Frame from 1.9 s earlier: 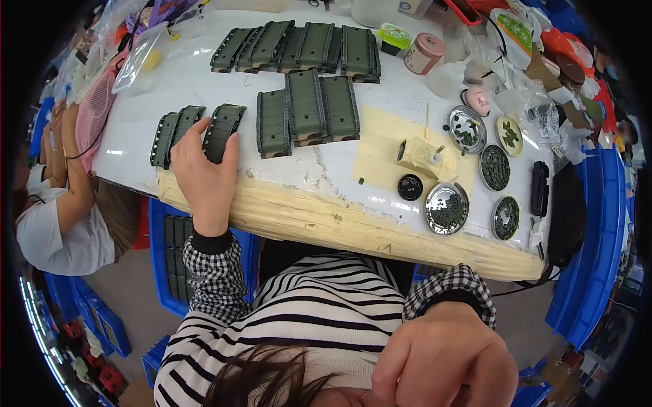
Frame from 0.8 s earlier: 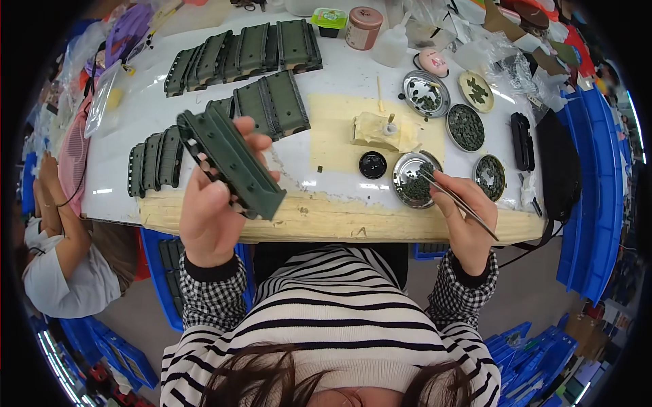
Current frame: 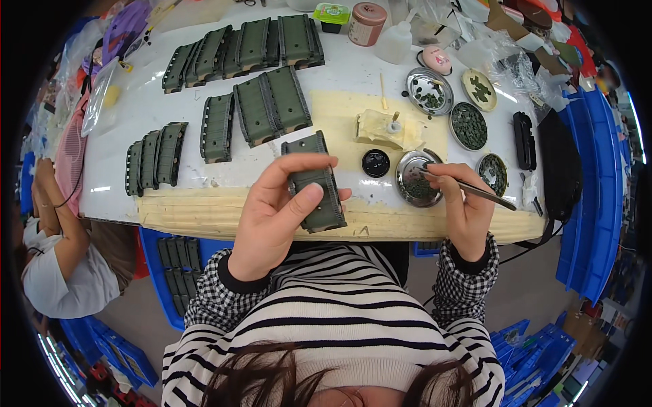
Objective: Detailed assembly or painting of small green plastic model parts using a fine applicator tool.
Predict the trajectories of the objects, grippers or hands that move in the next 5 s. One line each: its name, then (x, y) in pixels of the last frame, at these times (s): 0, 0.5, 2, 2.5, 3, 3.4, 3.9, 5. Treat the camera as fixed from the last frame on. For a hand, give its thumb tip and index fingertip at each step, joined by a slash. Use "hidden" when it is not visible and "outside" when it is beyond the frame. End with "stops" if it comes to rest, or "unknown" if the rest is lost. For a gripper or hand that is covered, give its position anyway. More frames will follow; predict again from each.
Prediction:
green camouflage model tank hull: (314, 183) (352, 210) (330, 179) (302, 179) (297, 175) (308, 175) stops
metal tweezers: (469, 187) (422, 222) (426, 203) (430, 181) (437, 194) (422, 222) (419, 219) (420, 213)
left hand: (320, 187)/(324, 157) (332, 183)/(347, 211) (323, 185)/(326, 163) (309, 185)/(304, 141) (294, 171)/(291, 136) (303, 171)/(305, 141) (305, 173)/(308, 143) (310, 175)/(308, 144)
right hand: (435, 181)/(432, 171) (374, 223)/(370, 200) (424, 191)/(388, 181) (403, 168)/(395, 165) (409, 178)/(399, 172) (389, 214)/(374, 198) (384, 212)/(367, 197) (381, 209)/(368, 195)

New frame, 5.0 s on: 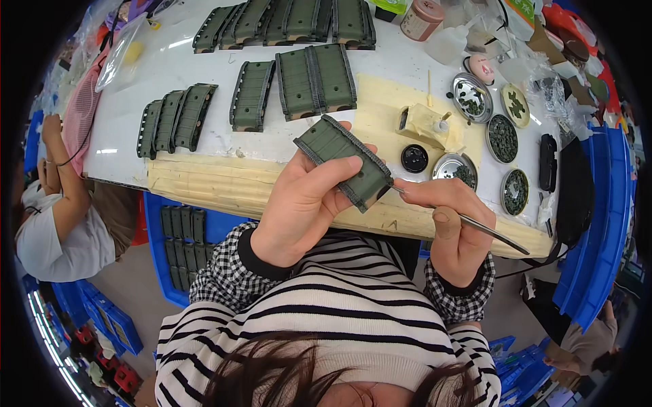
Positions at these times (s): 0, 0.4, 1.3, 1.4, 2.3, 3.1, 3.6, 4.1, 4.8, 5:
green camouflage model tank hull: (343, 162) (343, 162) (346, 163) (346, 163) (346, 163) (350, 165) (355, 168) (354, 171) (331, 141) (318, 112)
metal tweezers: (461, 217) (458, 219) (462, 220) (462, 220) (460, 219) (450, 239) (451, 247) (447, 253) (504, 247) (499, 233)
left hand: (352, 159)/(349, 127) (352, 158)/(348, 128) (353, 159)/(351, 129) (353, 159)/(351, 129) (353, 157)/(351, 129) (352, 156)/(359, 131) (354, 160)/(366, 135) (351, 164)/(365, 138) (326, 135)/(335, 96) (280, 101)/(316, 70)
right hand: (423, 206)/(413, 190) (420, 205)/(410, 190) (429, 206)/(416, 190) (430, 206)/(416, 189) (421, 204)/(412, 189) (410, 229)/(410, 200) (403, 251)/(409, 211) (402, 243)/(406, 213) (502, 261)/(473, 211) (513, 258)/(468, 197)

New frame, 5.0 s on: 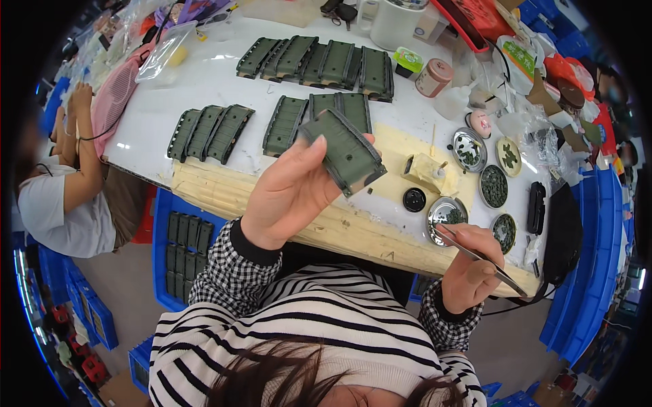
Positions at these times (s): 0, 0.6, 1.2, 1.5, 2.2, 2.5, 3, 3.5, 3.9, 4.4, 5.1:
green camouflage model tank hull: (342, 151) (358, 133) (365, 191) (361, 196) (390, 232) (389, 235) (390, 234) (391, 235) (383, 220) (346, 193) (362, 192)
metal tweezers: (480, 258) (479, 260) (477, 239) (474, 232) (459, 243) (429, 285) (431, 281) (432, 280) (483, 253) (454, 222) (442, 263)
left hand: (315, 137)/(344, 115) (323, 110)/(367, 114) (366, 191)/(368, 153) (366, 201)/(361, 155) (398, 218)/(395, 233) (388, 206)/(390, 228) (392, 207)/(395, 228) (391, 207)/(393, 228) (381, 207)/(389, 176) (356, 194)/(357, 161) (365, 182)/(368, 169)
right hand: (491, 277)/(456, 230) (473, 258)/(449, 229) (458, 226)/(456, 222) (454, 219)/(454, 216) (428, 238)/(420, 229) (405, 268)/(401, 246) (402, 267)/(401, 242) (402, 270)/(402, 242) (454, 233)/(442, 223) (434, 208)/(430, 205) (417, 251)/(406, 237)

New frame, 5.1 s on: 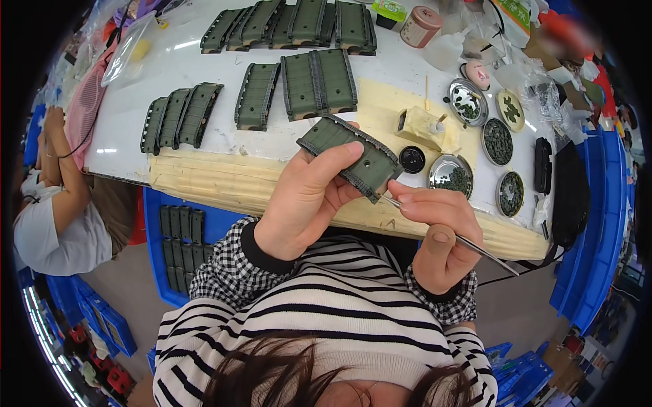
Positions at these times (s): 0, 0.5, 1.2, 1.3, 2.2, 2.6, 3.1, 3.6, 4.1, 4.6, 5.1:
green camouflage model tank hull: (350, 157) (350, 156) (358, 157) (358, 157) (355, 106) (367, 112) (368, 138) (366, 141) (362, 142) (363, 146) (361, 103)
metal tweezers: (451, 234) (448, 236) (445, 250) (446, 250) (488, 235) (482, 241) (459, 254) (455, 252) (447, 252) (436, 260) (516, 236)
left hand: (352, 145)/(356, 129) (351, 145)/(355, 128) (355, 145)/(359, 123) (355, 145)/(360, 122) (302, 82)/(367, 107) (317, 88)/(375, 110) (322, 112)/(366, 114) (319, 113)/(365, 110) (320, 116)/(360, 111) (324, 121)/(364, 119) (315, 82)/(374, 95)
right hand: (421, 221)/(406, 205) (411, 221)/(401, 203) (408, 229)/(401, 210) (407, 230)/(402, 210) (496, 251)/(462, 197) (454, 239)/(453, 196) (410, 235)/(421, 193) (407, 232)/(417, 191) (407, 228)/(412, 192) (410, 226)/(411, 199) (467, 216)/(488, 166)

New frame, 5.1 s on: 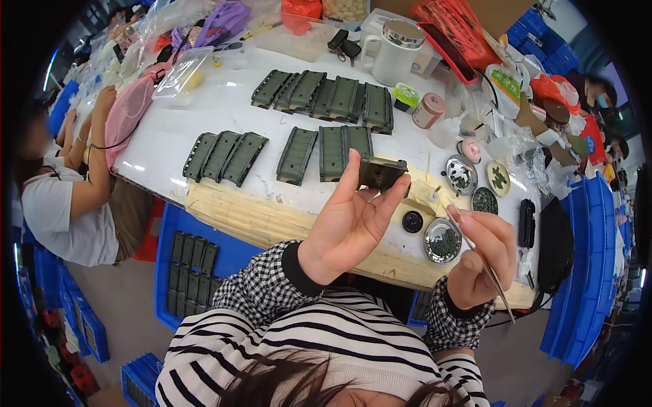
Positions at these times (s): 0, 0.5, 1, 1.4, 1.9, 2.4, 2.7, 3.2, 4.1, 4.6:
green camouflage model tank hull: (379, 174) (382, 168) (403, 215) (394, 304) (384, 248) (383, 238) (394, 247) (385, 256) (385, 252) (379, 261)
metal tweezers: (483, 261) (468, 258) (463, 248) hidden hidden hidden (436, 280) (405, 310) (423, 285) (415, 298)
left hand: (348, 154)/(388, 168) (351, 149)/(388, 162) (384, 212)/(396, 178) (381, 308)/(407, 282) (385, 260)/(397, 222) (387, 239)/(398, 206) (393, 247)/(396, 253) (387, 252)/(389, 250) (380, 266)/(393, 217) (376, 271)/(385, 225)
right hand: (448, 251)/(462, 217) (428, 243)/(439, 214) (399, 248)/(455, 228) (451, 306)/(451, 261) (483, 208)/(481, 201) (489, 208)/(492, 203) (404, 258)/(410, 248) (406, 269)/(405, 254) (419, 256)/(419, 237) (408, 267)/(408, 246)

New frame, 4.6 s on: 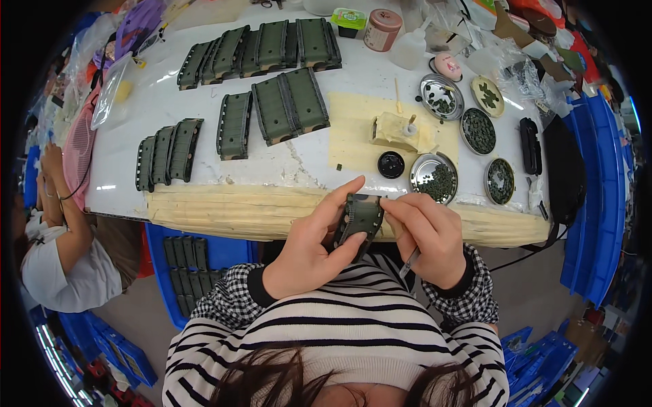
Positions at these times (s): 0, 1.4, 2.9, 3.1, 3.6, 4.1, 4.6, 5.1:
green camouflage model tank hull: (360, 224) (308, 197) (358, 210) (350, 208) (340, 201) (348, 213) (335, 191) (337, 168)
metal tweezers: (411, 260) hidden (438, 227) (431, 235) (411, 254) (406, 266) (415, 254) (356, 275)
tiny green plastic part: hidden hidden hidden hidden hidden (367, 216) (342, 211) (317, 205)
left hand: (359, 236)/(357, 179) (316, 202)/(300, 150) (361, 202)/(376, 199) (355, 202)/(367, 203) (353, 202)/(358, 205) (359, 206)/(364, 218) (319, 164)/(350, 182) (254, 158)/(342, 137)
right hand: (397, 223)/(390, 200) (502, 180)/(505, 178) (378, 211)/(379, 201) (372, 212)/(371, 198) (370, 211)/(372, 196) (384, 220)/(378, 205) (377, 211)/(377, 200) (353, 232)/(339, 208)

